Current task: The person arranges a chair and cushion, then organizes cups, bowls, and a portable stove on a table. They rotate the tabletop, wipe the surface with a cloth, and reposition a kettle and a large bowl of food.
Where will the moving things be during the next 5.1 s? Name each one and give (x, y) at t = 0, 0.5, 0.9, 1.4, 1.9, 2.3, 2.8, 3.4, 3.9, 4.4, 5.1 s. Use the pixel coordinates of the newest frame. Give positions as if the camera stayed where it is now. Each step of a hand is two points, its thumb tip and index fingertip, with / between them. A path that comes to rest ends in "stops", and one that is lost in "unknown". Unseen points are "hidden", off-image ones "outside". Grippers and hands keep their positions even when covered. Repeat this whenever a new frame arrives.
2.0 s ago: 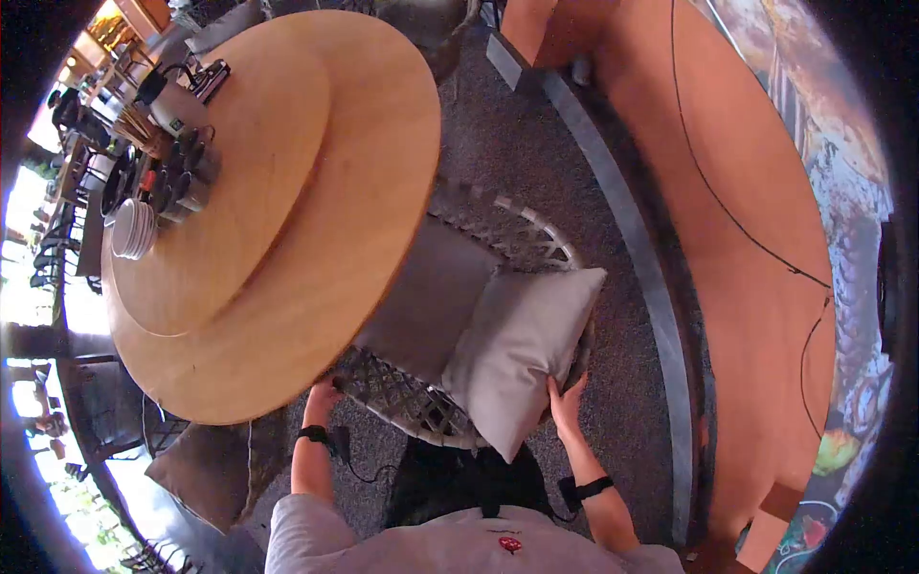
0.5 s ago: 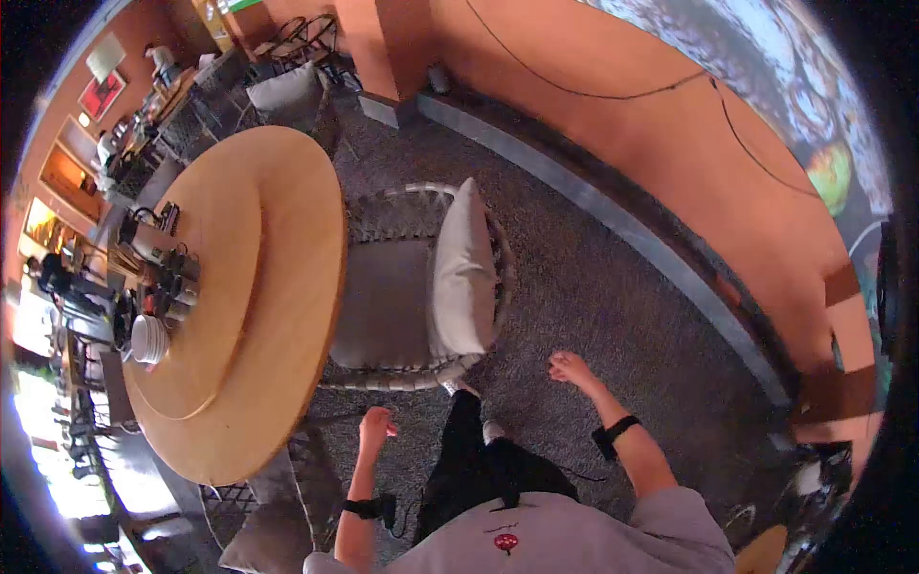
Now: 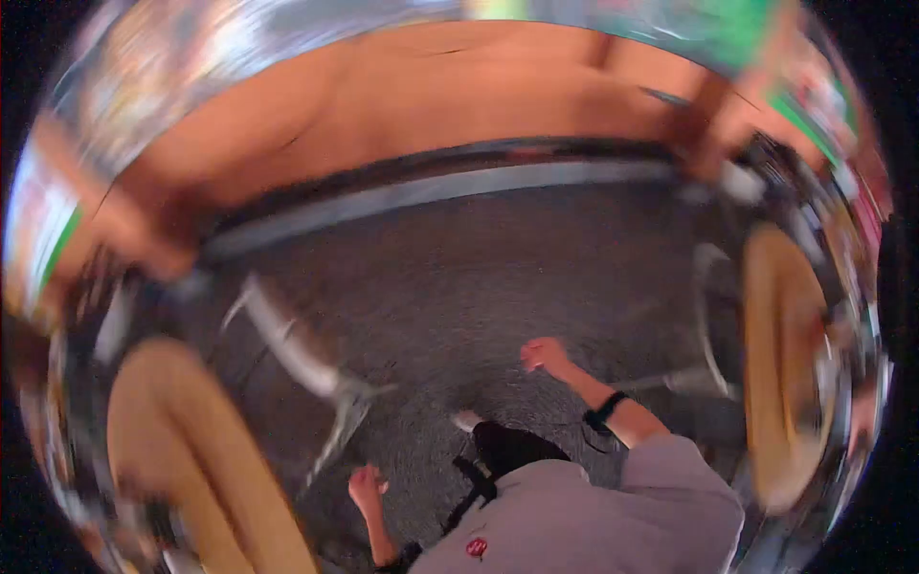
left hand: (370, 464)/(376, 472) (483, 464)/(480, 456) (595, 472)/(592, 468) (855, 445)/(853, 423) unknown
right hand: (531, 350)/(526, 349) (638, 451)/(636, 441) (690, 486)/(687, 480) (736, 511)/(734, 509) (752, 477)/(750, 478) (779, 438)/(777, 436) (797, 425)/(794, 424) (810, 418)/(808, 417) (811, 415)/(813, 417) (815, 399)/(814, 399) (819, 418)/(819, 418)

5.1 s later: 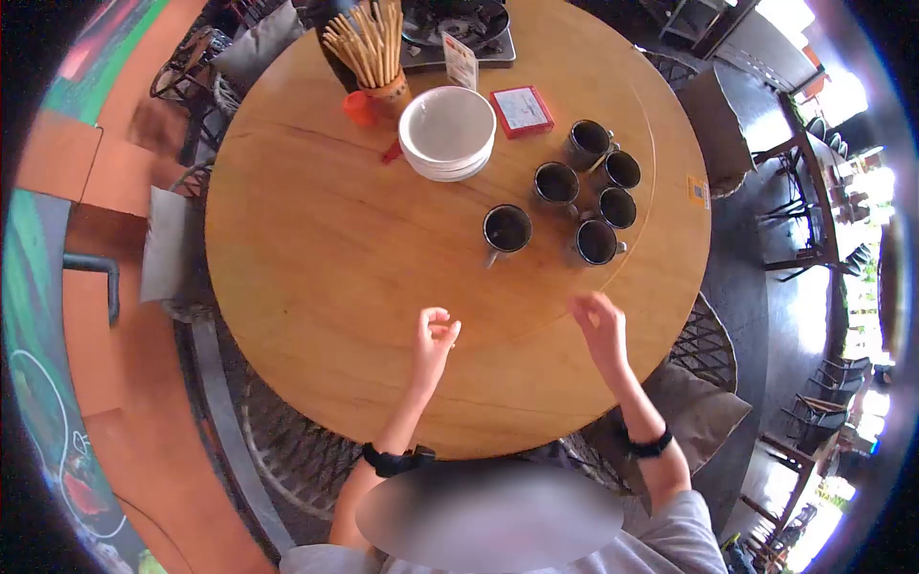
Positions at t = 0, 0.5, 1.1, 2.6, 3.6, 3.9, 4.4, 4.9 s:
red tissue box: (521, 110) (521, 110) (521, 110) (518, 108) (541, 122) (497, 150) (523, 95) (503, 78)
red bottle opener: (392, 152) (392, 152) (392, 152) (382, 164) stops
left hand: (459, 323)/(447, 314) (414, 346)/(411, 342) (257, 352)/(265, 348) (377, 174)/(371, 164) (437, 147)/(440, 136) (465, 167)/(465, 158) (450, 150)/(465, 158) (432, 196)/(439, 201)
right hand: (576, 307)/(578, 304) (728, 483)/(709, 484) (465, 127)/(484, 139) (505, 123)/(542, 103) (587, 87)/(537, 116) (554, 105)/(514, 146) (549, 111)/(553, 93) (508, 79)/(517, 74)

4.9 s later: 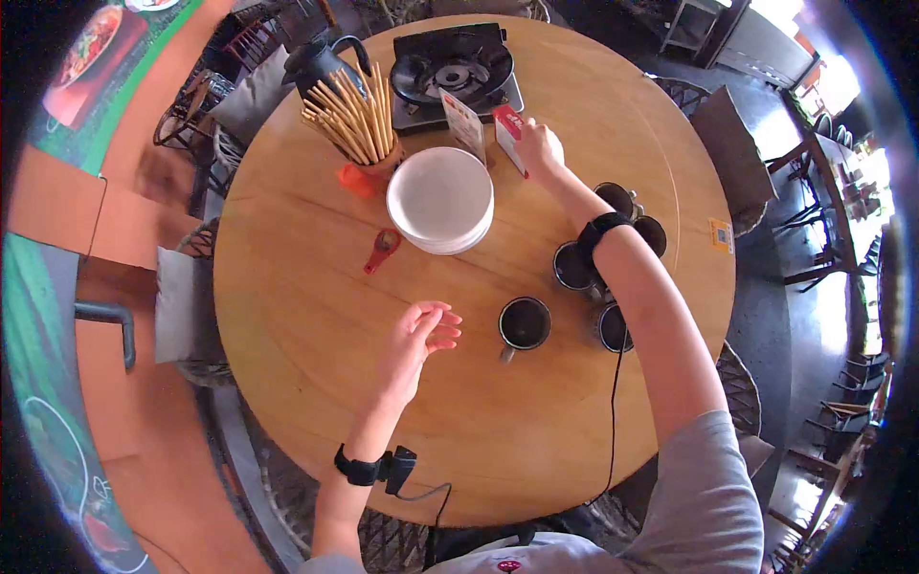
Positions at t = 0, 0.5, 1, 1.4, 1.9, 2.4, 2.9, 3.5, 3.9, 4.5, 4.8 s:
dark mug: (524, 324) (524, 324) (517, 322) (491, 291) (491, 270) (499, 263) stops
dark mug: (573, 267) (573, 267) (568, 261) (539, 239) (546, 220) (535, 225) stops
dark mug: (613, 329) (613, 329) (613, 329) (613, 329) (613, 329) (613, 329) (613, 329) (615, 327) (548, 316) (531, 303) (529, 305)
left hand: (438, 311)/(447, 311) (498, 356)/(494, 346) (504, 352)/(504, 356) (476, 317)/(476, 324) (467, 286)/(462, 276) (471, 275)/(467, 265) (474, 268)/(472, 257) (533, 358)/(532, 355) (527, 364)/(522, 353) (505, 347)/(500, 343) (511, 355)/(504, 347)
right hand: (517, 141)/(527, 132) (564, 187)/(572, 180) (601, 283)/(600, 276) (573, 225)/(570, 223) (543, 183)/(542, 187) (526, 187)/(525, 190) (632, 175)/(631, 174) (639, 335)/(638, 327) (556, 350)/(559, 354) (534, 340)/(536, 343) (529, 343)/(530, 345)

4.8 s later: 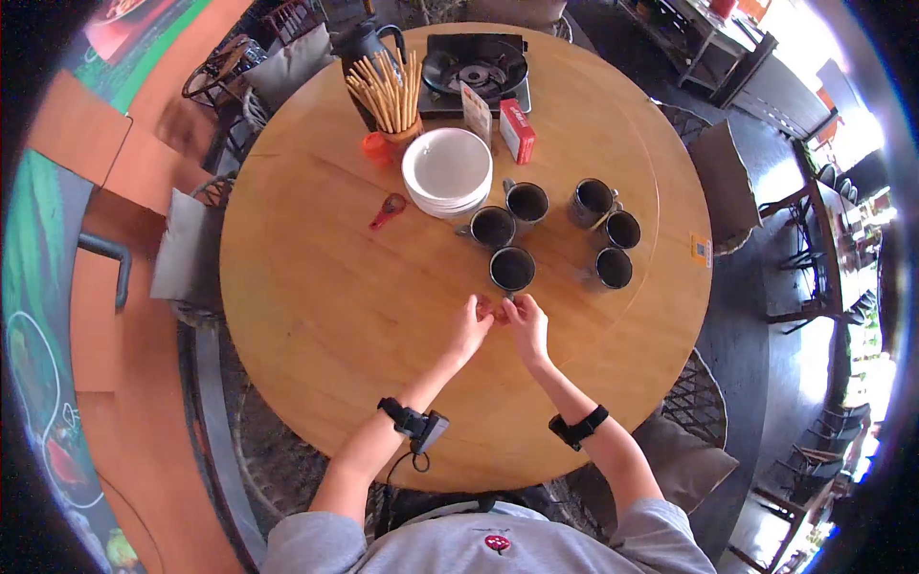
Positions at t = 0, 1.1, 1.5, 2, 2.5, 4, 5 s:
dark mug: (612, 268) (610, 270) (581, 262) (554, 256) stops
dark mug: (620, 231) (620, 231) (620, 231) (620, 231) (620, 231) (620, 231) (574, 217)
dark mug: (592, 201) (592, 201) (592, 201) (592, 201) (592, 201) (592, 201) (555, 184)
left hand: (490, 314)/(485, 306) (490, 324)/(486, 319) (510, 310)/(501, 301) (514, 312)/(508, 308) (500, 278)/(479, 263) (471, 300)/(465, 291) (490, 307)/(484, 298)
right hand: (507, 301)/(507, 304) (580, 275)/(572, 278) (581, 291)/(581, 300) (570, 291)/(575, 283) (546, 225)/(560, 203) (629, 222)/(626, 216) (594, 215)/(594, 210)

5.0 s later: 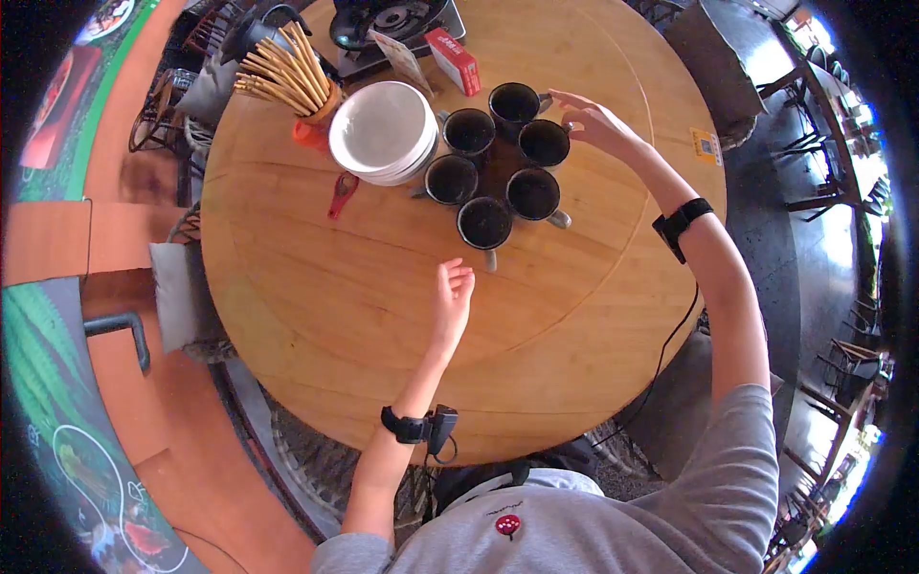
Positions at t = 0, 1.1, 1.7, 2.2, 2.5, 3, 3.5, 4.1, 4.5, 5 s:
dark mug: (484, 224) (484, 224) (484, 224) (484, 224) (484, 224) (484, 224) (484, 224) (484, 224) (461, 234) (444, 247)
dark mug: (543, 143) (552, 152) (552, 152) (552, 152) (552, 152) (552, 152) (552, 152) (552, 152) (545, 167) (531, 176)
dark mug: (513, 109) (509, 111) (512, 116) (513, 119) (509, 129) stops
round wooden turntable: (459, 175) (459, 175) (459, 175) (459, 175) (459, 175) (444, 173) (437, 173) (431, 178) stops
left hand: (470, 274)/(463, 262) (501, 162)/(492, 161) (495, 147)/(488, 150) (477, 171)/(474, 156) (442, 244)/(438, 233) (360, 356)/(343, 358) (422, 282)/(418, 272) (494, 260)/(430, 235) (485, 254)/(445, 229) (457, 279)/(415, 253)
right hand: (569, 134)/(567, 128) (509, 88)/(509, 88) (506, 91)/(504, 90) (509, 94)/(510, 95) (514, 93)/(508, 85) (638, 155)/(646, 166) (637, 160)/(647, 171) (577, 204)/(597, 172) (550, 192)/(566, 166) (634, 178)/(661, 182)

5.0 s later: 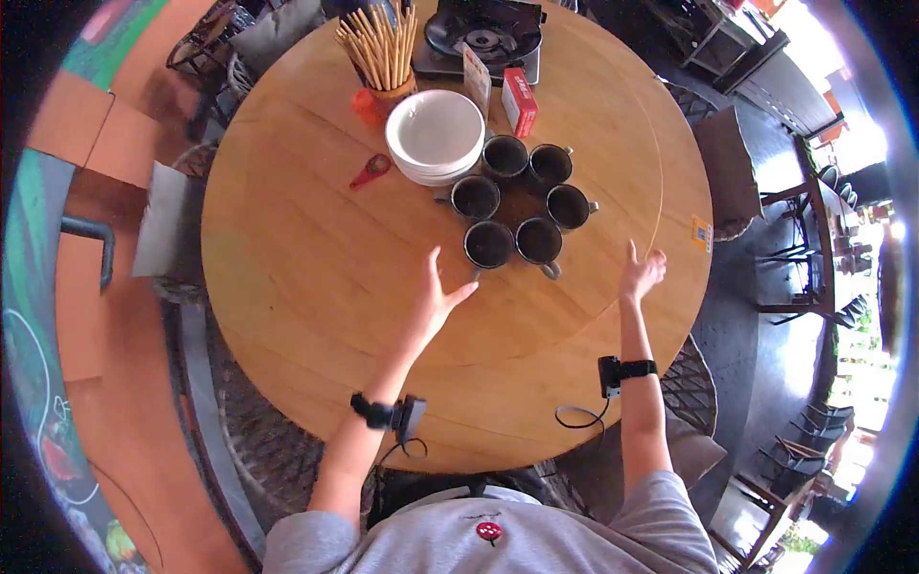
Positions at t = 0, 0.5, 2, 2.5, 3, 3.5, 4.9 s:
round wooden turntable: (458, 189) (456, 182) (446, 206) (434, 204) (458, 198) (459, 206) (415, 257)
left hand: (472, 284)/(438, 250) (359, 328)/(333, 321) (381, 356)/(382, 363) (349, 342)/(349, 352) (364, 347)/(366, 354) (371, 348)/(370, 352) (370, 397)/(372, 393)
right hand: (638, 241)/(661, 250) (617, 273)/(619, 287) (541, 347)/(532, 354) (605, 313)/(593, 317) (573, 351)/(560, 348) (627, 295)/(615, 297) (569, 352)/(563, 354)

